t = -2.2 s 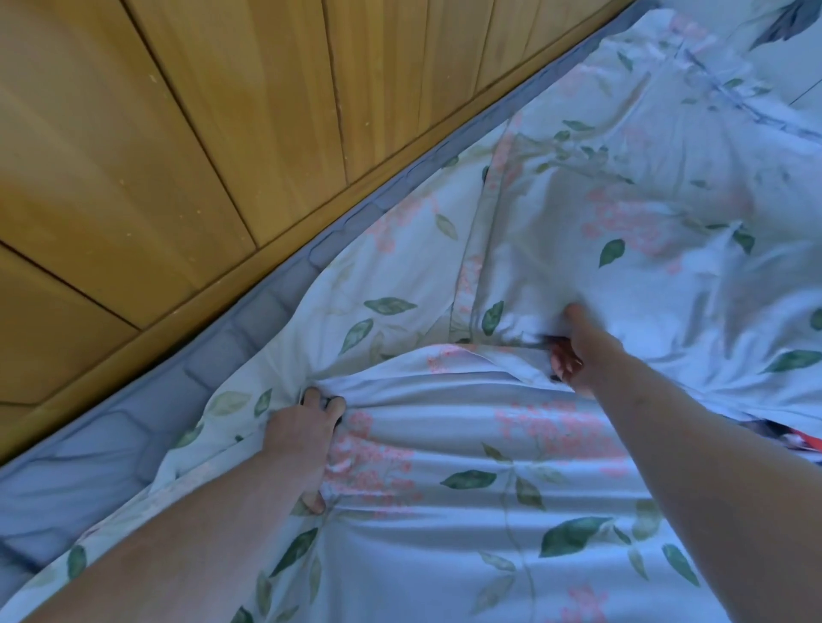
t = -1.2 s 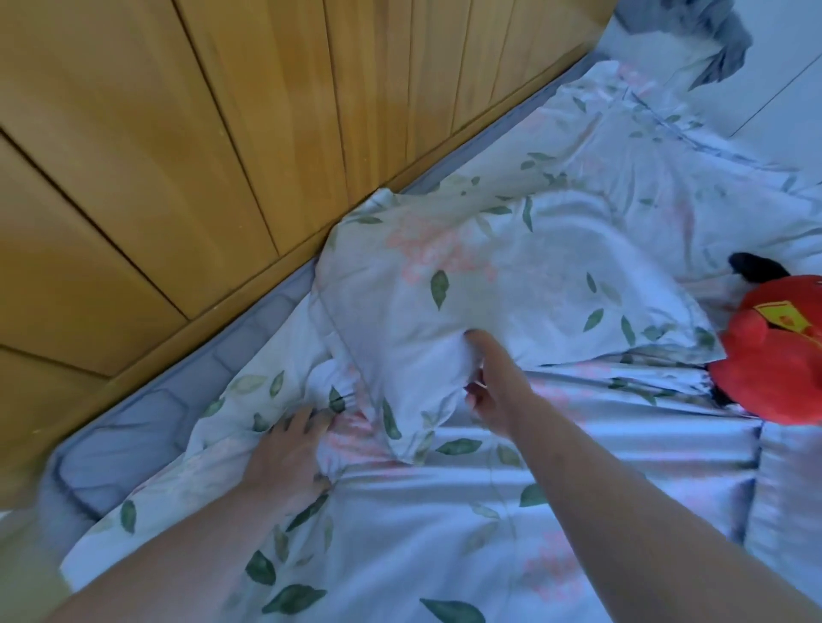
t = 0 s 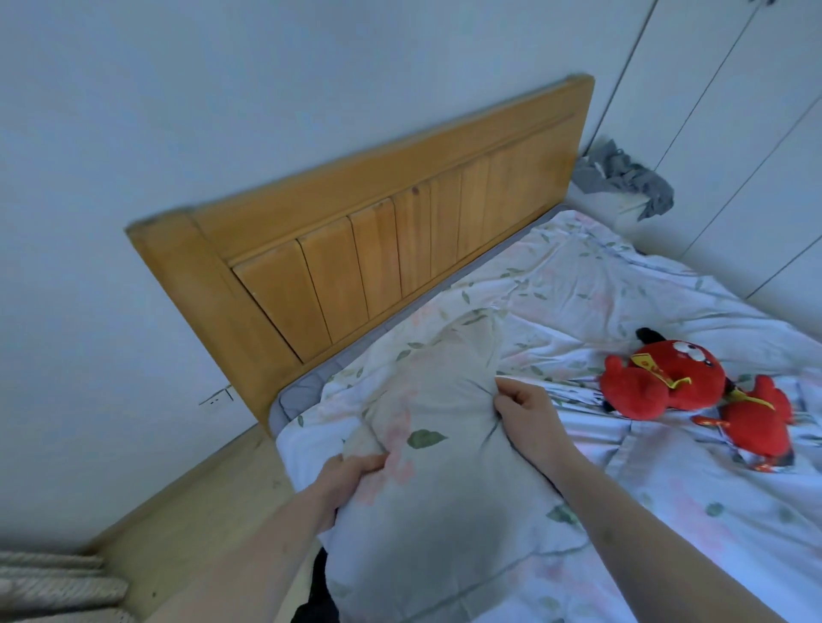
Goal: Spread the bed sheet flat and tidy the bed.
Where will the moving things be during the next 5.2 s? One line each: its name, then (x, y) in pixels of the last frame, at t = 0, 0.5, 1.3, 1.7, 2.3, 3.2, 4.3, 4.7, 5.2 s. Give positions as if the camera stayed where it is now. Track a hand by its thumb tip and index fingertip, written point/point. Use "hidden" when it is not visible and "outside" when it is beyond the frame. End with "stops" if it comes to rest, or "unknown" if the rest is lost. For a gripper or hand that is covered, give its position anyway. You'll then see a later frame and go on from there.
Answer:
floral pillow: (443, 469) (420, 481) (393, 437) (404, 345) (401, 362) (401, 373) stops
floral top sheet: (629, 456) (629, 456) (629, 456) (629, 456) (629, 456) (629, 456) (455, 457) (603, 542) (603, 542)
left hand: (397, 461)/(380, 466) (390, 413)/(378, 375) (345, 360)/(355, 322) (354, 290)/(356, 254) (355, 299)/(362, 273) (237, 492)/(248, 479) (261, 448)/(254, 449) (293, 513)/(298, 505) (342, 592)/(348, 590)
right hand: (503, 409)/(474, 400) (465, 447)/(469, 456) (435, 402)/(454, 380) (438, 329)/(462, 309) (431, 337)/(450, 319) (380, 449)/(387, 426) (356, 452)/(353, 436) (378, 482)/(378, 463) (440, 591)/(441, 557)

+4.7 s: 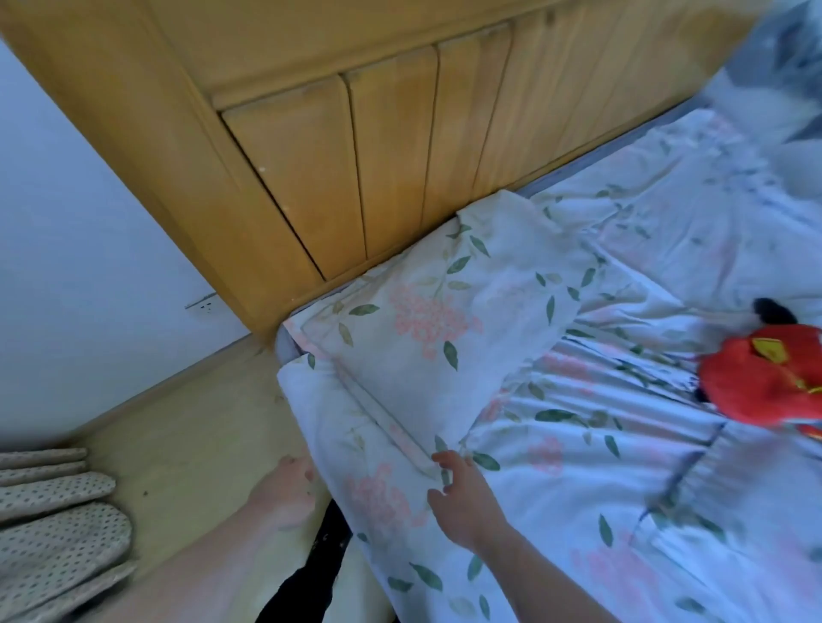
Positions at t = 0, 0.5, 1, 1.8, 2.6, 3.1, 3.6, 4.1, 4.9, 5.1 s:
left hand: (306, 485)/(312, 473) outside outside outside outside outside unknown
right hand: (431, 486)/(429, 452) outside outside outside outside outside outside unknown

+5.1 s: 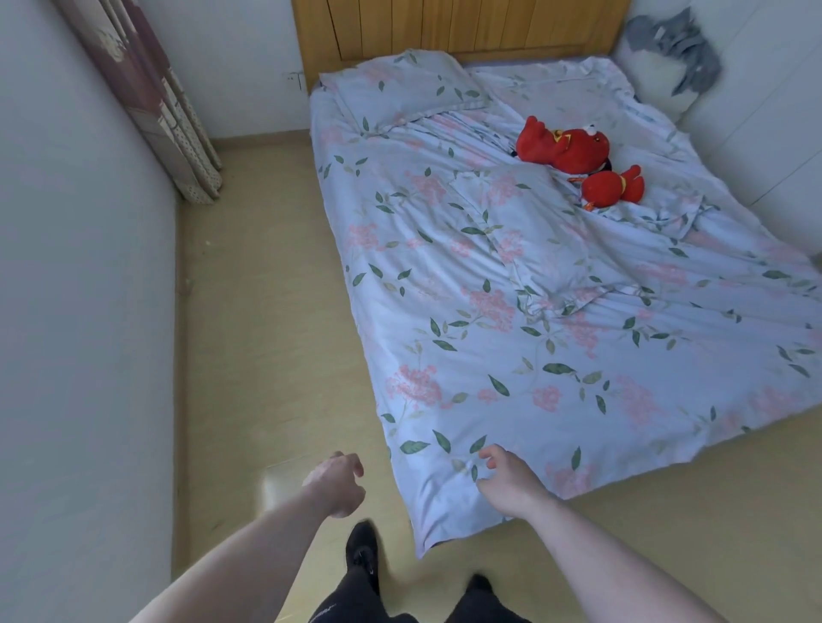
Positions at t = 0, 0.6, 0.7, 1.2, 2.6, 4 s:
left hand: (356, 484)/(361, 469) (528, 498)/(519, 478) (566, 506)/(554, 485) (638, 453)/(623, 438) outside outside
right hand: (481, 475)/(480, 451) (674, 528)/(659, 499) (714, 537)/(696, 506) (800, 472)/(779, 447) outside outside

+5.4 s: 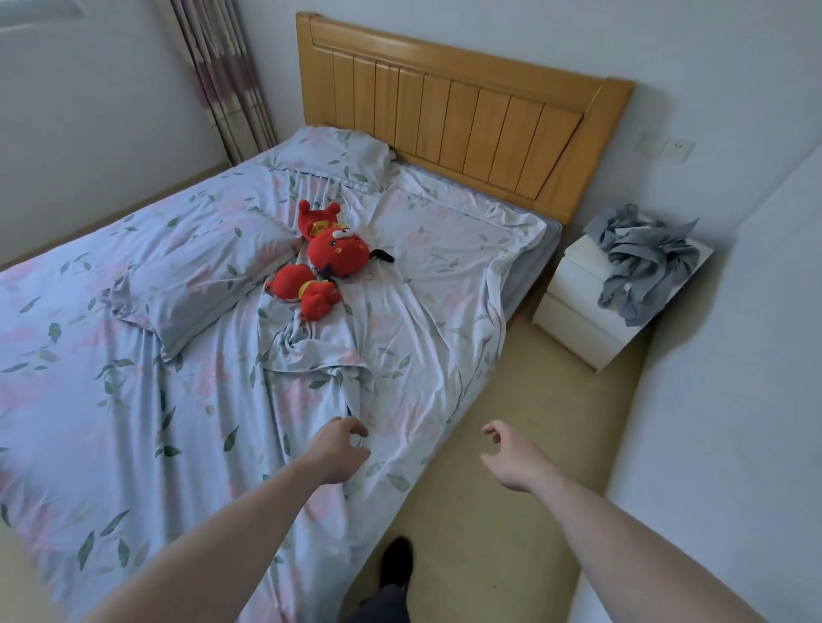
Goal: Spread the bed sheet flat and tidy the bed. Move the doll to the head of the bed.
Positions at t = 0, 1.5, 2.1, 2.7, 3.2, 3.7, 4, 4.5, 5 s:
floral bottom sheet: (430, 276) (430, 276) (430, 276) (438, 261) (418, 244) stops
left hand: (365, 449)/(364, 437) (500, 242)/(495, 242) (498, 244)/(494, 245) (512, 265)/(509, 270) (461, 252)/(457, 254) (352, 294)/(339, 293) (318, 317)/(290, 322) (309, 312)/(274, 317) (334, 292)/(303, 295)
right hand: (483, 456)/(483, 434) (558, 220)/(551, 216) (535, 222)/(528, 220) (535, 237)/(530, 244) (501, 228)/(491, 233) (397, 260)/(386, 256) (366, 290)/(354, 281) (370, 319)/(352, 303) (343, 248)/(367, 243)

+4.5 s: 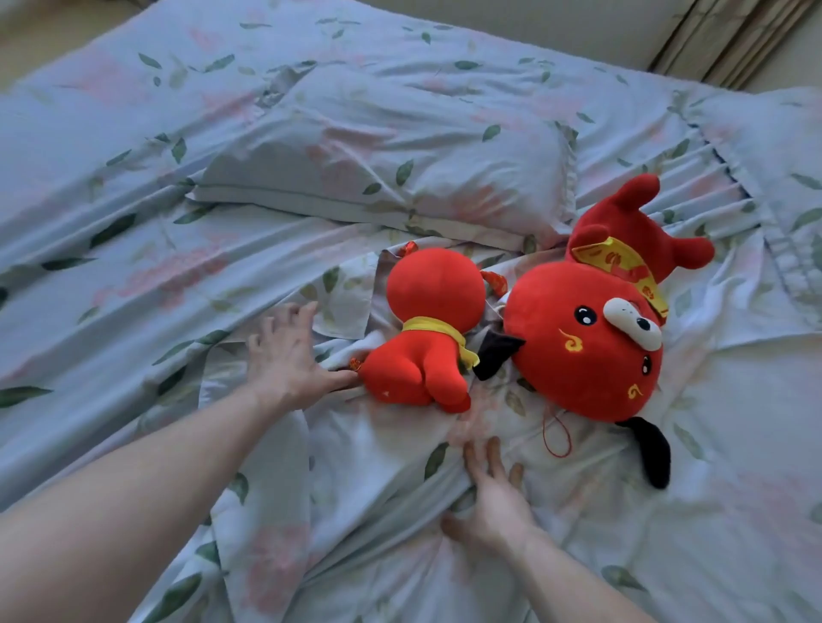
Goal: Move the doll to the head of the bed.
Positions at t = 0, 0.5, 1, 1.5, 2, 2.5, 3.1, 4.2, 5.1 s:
floral top sheet: (218, 257) (218, 257) (218, 257) (218, 257) (243, 350) (217, 407) hidden hidden hidden
large red plush dog: (597, 311) (596, 310) (575, 278) (257, 110) (243, 163) stops
small red plush doll: (428, 330) (435, 325) (419, 308) (114, 214) (121, 271) stops
left hand: (359, 373)/(315, 308) (447, 400)/(407, 330) (426, 357)/(404, 329) (138, 263)/(104, 213) (268, 429)/(256, 422) outside unknown
right hand: (443, 518)/(472, 437) (588, 355)/(658, 401) (589, 286)/(593, 307) (290, 173)/(307, 167) (392, 456)/(401, 423) outside/(425, 557) unknown

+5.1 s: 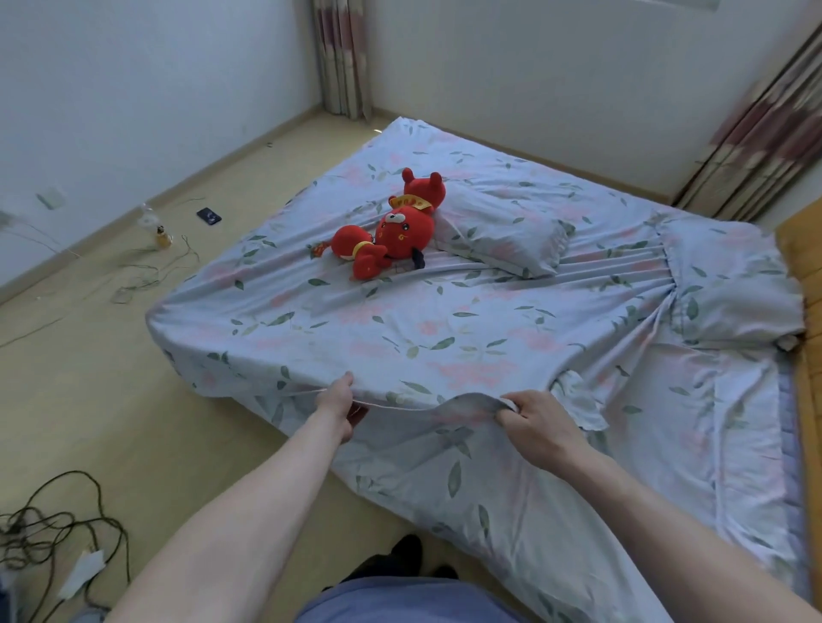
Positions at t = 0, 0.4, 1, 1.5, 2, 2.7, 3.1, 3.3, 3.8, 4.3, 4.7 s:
floral top sheet: (430, 308) (430, 316) (345, 291) (340, 292) (335, 312) (324, 302) (331, 296) (337, 297) (349, 304) (370, 314) (404, 324)
left hand: (354, 372)/(359, 379) (341, 405)/(353, 430) (284, 388)/(294, 401) (275, 375)/(283, 386) (237, 449)/(238, 456) (311, 492)/(315, 457) (339, 442)/(330, 444) (341, 448)/(323, 450) (341, 442)/(315, 450) (414, 502)/(411, 495) (431, 482)/(418, 491)
right hand: (507, 413)/(523, 416) (531, 487)/(531, 494) (368, 419)/(367, 434) (375, 444)/(377, 446) (411, 506)/(402, 504) (391, 478)/(373, 477) (407, 490)/(392, 475) (421, 491)/(408, 484) (480, 465)/(472, 439) (439, 506)/(439, 502) (509, 543)/(503, 544)

